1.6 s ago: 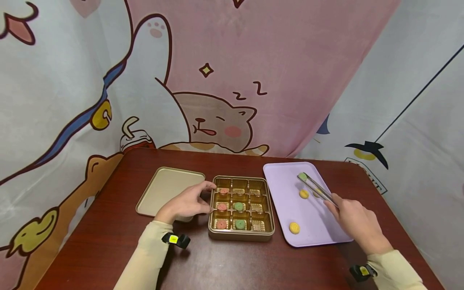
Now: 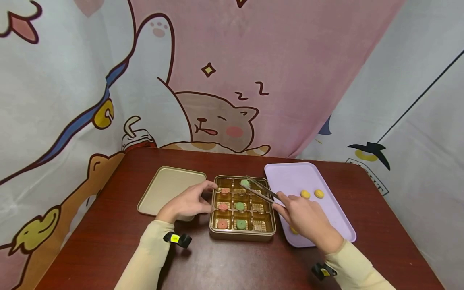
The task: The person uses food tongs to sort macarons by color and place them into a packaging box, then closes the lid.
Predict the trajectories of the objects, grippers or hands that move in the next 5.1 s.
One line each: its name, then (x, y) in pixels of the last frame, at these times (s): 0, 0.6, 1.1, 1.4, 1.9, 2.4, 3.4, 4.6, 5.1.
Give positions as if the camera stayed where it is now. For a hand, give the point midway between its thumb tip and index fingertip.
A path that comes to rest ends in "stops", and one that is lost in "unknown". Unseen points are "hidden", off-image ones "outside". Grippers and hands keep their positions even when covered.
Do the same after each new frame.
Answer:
metal food tongs: (268, 193) (276, 193) (296, 197) (306, 200) (321, 203) (326, 208) (325, 209) (297, 216) (291, 227)
yellow macaron: (305, 194) (305, 194) (305, 194) (305, 194) (305, 194) (305, 194) (303, 193) (271, 201) (264, 215)
right hand: (282, 203) (289, 201) (308, 205) (319, 208) (334, 212) (339, 217) (338, 219) (313, 226) (308, 236)

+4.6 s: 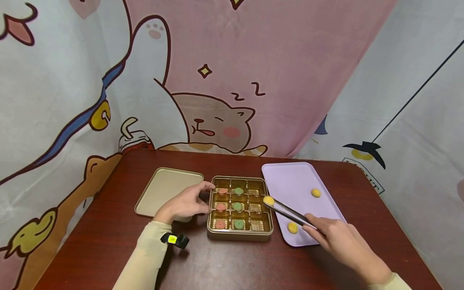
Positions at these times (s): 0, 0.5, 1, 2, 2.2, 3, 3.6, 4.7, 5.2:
metal food tongs: (294, 215) (288, 226) (292, 222) (316, 232) (318, 233) (321, 236) (321, 236) (310, 219) (296, 212)
yellow macaron: (268, 201) (261, 214) (256, 226) stops
yellow macaron: (292, 228) (292, 228) (292, 228) (292, 228) (292, 228) (293, 223) (293, 223) (284, 206) (269, 199)
right hand: (309, 225) (305, 235) (308, 230) (330, 238) (332, 240) (336, 245) (335, 244) (326, 227) (311, 219)

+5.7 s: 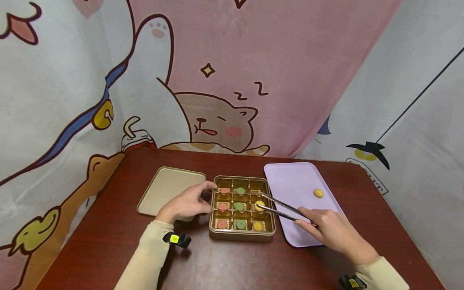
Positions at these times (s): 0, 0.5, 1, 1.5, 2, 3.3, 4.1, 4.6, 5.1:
metal food tongs: (291, 212) (291, 211) (298, 210) (310, 208) (329, 203) (339, 209) (324, 202) (304, 196) (288, 196)
yellow macaron: (318, 193) (318, 193) (318, 193) (318, 193) (318, 193) (319, 193) (303, 186) (283, 181) (265, 183)
right hand: (302, 217) (304, 217) (312, 217) (324, 215) (345, 213) (353, 219) (337, 213) (318, 208) (302, 208)

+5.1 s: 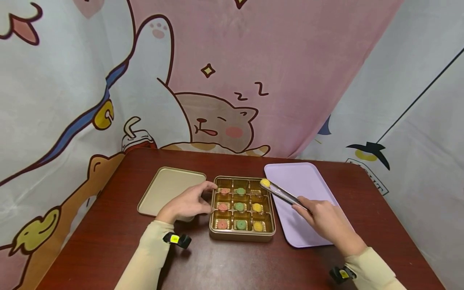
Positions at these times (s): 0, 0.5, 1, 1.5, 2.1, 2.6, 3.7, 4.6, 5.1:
metal food tongs: (288, 197) (287, 197) (290, 196) (308, 197) (342, 200) (362, 207) (366, 215) stops
yellow macaron: (265, 183) (258, 189) stops
right hand: (302, 208) (300, 206) (304, 205) (321, 208) (357, 214) (377, 223) (379, 231) stops

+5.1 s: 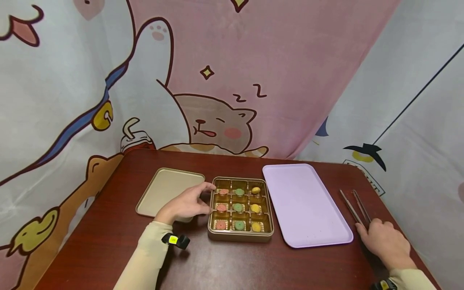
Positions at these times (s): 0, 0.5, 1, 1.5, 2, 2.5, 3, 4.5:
metal food tongs: (362, 214) (373, 227) stops
square gold tin lid: (170, 193) (170, 193) (170, 193) (170, 193) (170, 193) (173, 195) (172, 192) (209, 192)
left hand: (219, 200) (218, 199) (209, 194) (184, 192) (160, 187) (160, 186) (156, 183) (187, 181)
right hand: (374, 234) (370, 219) (309, 189) (258, 183) (223, 183) (212, 186) (215, 187) (240, 190)

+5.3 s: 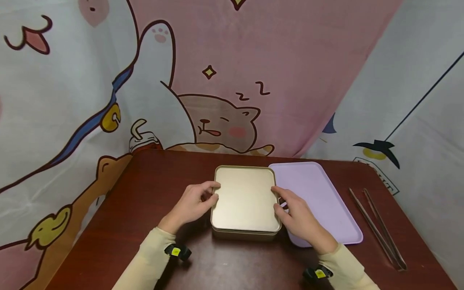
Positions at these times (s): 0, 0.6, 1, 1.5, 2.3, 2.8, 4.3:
square gold tin lid: (246, 198) (250, 193) (253, 186) (248, 193) (247, 201) stops
left hand: (224, 192) (222, 192) (227, 184) (227, 179) (227, 191) (226, 192) (240, 186)
right hand: (279, 196) (285, 196) (289, 190) (281, 182) (274, 192) (273, 194) (259, 187)

